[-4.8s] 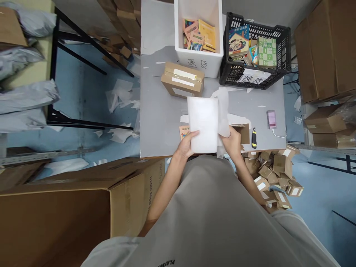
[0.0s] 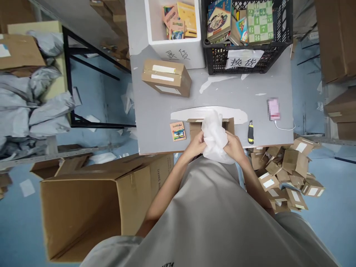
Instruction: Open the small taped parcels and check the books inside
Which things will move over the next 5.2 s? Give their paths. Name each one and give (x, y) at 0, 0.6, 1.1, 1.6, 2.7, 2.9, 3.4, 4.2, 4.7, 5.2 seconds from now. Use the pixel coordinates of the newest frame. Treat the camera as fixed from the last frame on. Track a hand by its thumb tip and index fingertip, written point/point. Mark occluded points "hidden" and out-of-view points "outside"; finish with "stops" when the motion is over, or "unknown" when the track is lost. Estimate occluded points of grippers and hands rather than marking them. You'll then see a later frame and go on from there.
white foam wrapping sheet: (215, 138) (214, 140) (214, 132) (214, 126) (205, 128) stops
small pink picture book: (178, 131) (178, 131) (178, 131) (178, 131) (174, 125) (170, 117) (163, 111) (143, 111) (112, 111) (104, 117)
left hand: (216, 142)/(215, 136) (209, 129)/(210, 126) (211, 139)/(213, 128) unknown
right hand: (219, 142)/(213, 136) (219, 135)/(213, 129) (220, 135)/(219, 125) (214, 134)/(214, 123) (207, 126)/(207, 119) (183, 124)/(187, 116) (172, 116)/(179, 113) (146, 113)/(153, 109) (114, 127)/(121, 116) (101, 125)/(118, 119)

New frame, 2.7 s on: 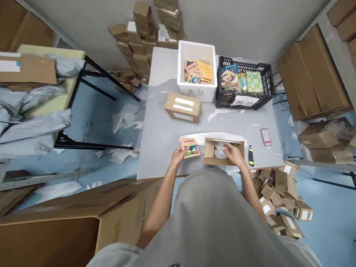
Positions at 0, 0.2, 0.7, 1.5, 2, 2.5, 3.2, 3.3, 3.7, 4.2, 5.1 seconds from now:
small pink picture book: (190, 148) (196, 140) (199, 136) (190, 135) (170, 133) (169, 136) (186, 138) (183, 138) (166, 133) (150, 132) (168, 142)
left hand: (193, 146)/(187, 150) (194, 143)/(194, 141) (196, 143)/(194, 142) (174, 145)/(179, 138) (158, 149)/(163, 144) (139, 152)/(142, 141) (167, 171)/(176, 168) (160, 171)/(168, 167) (127, 149)/(143, 141) (136, 141)/(152, 133) (131, 153)/(133, 151)
right hand: (223, 148)/(221, 143) (212, 147)/(211, 140) (209, 140)/(209, 138) (194, 138)/(193, 135) (167, 149)/(170, 140) (163, 147)/(166, 142) (170, 138)/(156, 142) (162, 142)/(156, 142) (154, 145)/(160, 140) (129, 164)/(129, 159) (160, 149)/(164, 144)

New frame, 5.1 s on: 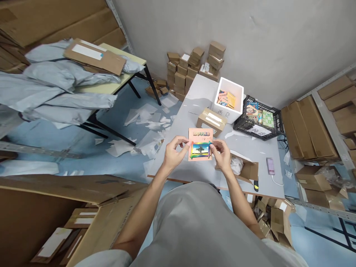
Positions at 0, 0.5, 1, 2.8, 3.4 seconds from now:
small pink picture book: (200, 145) (202, 145) (205, 142) (217, 116) (220, 97)
left hand: (189, 143)/(188, 142) (192, 142)/(192, 146) (207, 151)/(211, 150) (224, 114)/(219, 108) (207, 156)/(205, 156)
right hand: (211, 145)/(210, 143) (210, 145)/(208, 150) (199, 149)/(198, 149) (235, 120)/(233, 119) (262, 166)/(257, 168)

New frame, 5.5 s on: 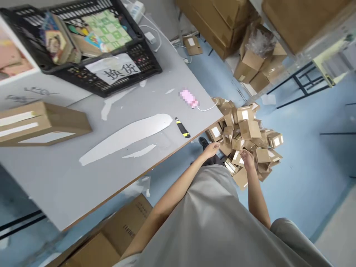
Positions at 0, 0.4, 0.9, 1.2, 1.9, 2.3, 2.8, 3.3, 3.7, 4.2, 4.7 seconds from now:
left hand: (224, 145)/(222, 147) (193, 128)/(195, 131) (181, 133)/(182, 139) (182, 131)/(183, 137) (135, 153)/(141, 160) outside outside outside outside outside outside
right hand: (244, 150)/(244, 151) (200, 126)/(201, 128) (192, 121)/(193, 121) (193, 123)/(193, 123) (150, 140)/(153, 142) (35, 242)/(50, 234) outside outside outside outside outside

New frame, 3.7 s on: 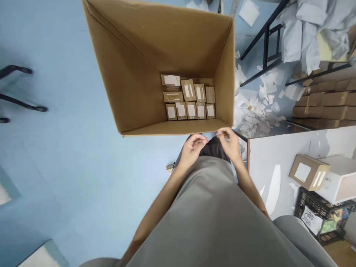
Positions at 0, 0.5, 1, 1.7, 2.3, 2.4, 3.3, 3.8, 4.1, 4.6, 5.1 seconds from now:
small taped parcel with white label strips: (173, 96) (173, 96) (173, 96) (170, 97) (168, 95) (168, 95) (232, 111) (266, 166) (268, 170) stops
left hand: (207, 141)/(203, 140) (180, 114)/(178, 117) (176, 107)/(175, 106) (164, 101)/(164, 91) (168, 96)/(165, 89) (168, 97)/(165, 89) (213, 122)/(220, 102) (261, 169)/(264, 169) (257, 168)/(260, 167) (213, 142)/(218, 139) (167, 119)/(171, 116)
right hand: (218, 132)/(217, 134) (195, 107)/(194, 108) (193, 99)/(193, 97) (185, 110)/(185, 102) (179, 108)/(184, 99) (179, 108)/(183, 96) (225, 132)/(248, 120) (256, 169)/(263, 171) (258, 169)/(265, 169) (214, 142)/(221, 132) (171, 121)/(171, 110)

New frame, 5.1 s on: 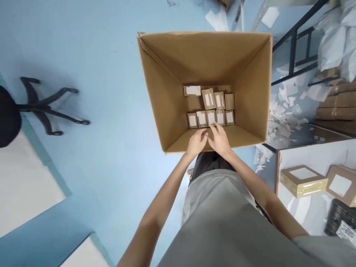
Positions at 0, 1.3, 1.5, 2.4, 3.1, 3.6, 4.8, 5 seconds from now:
small taped parcel with large white label: (192, 90) (185, 90) (185, 90) (221, 117) (332, 218) (299, 192) hidden hidden
left hand: (206, 134)/(208, 130) (193, 97)/(193, 84) (192, 97)/(191, 85) (219, 133)/(232, 118) (311, 223)/(326, 224) (293, 203)/(294, 201) (192, 132)/(193, 132) (193, 127)/(191, 125)
right hand: (209, 136)/(208, 125) (202, 119)/(203, 109) (202, 119)/(204, 109) (226, 138)/(230, 118) (312, 216)/(327, 231) (291, 193)/(294, 197) (224, 134)/(225, 129) (223, 136)/(224, 129)

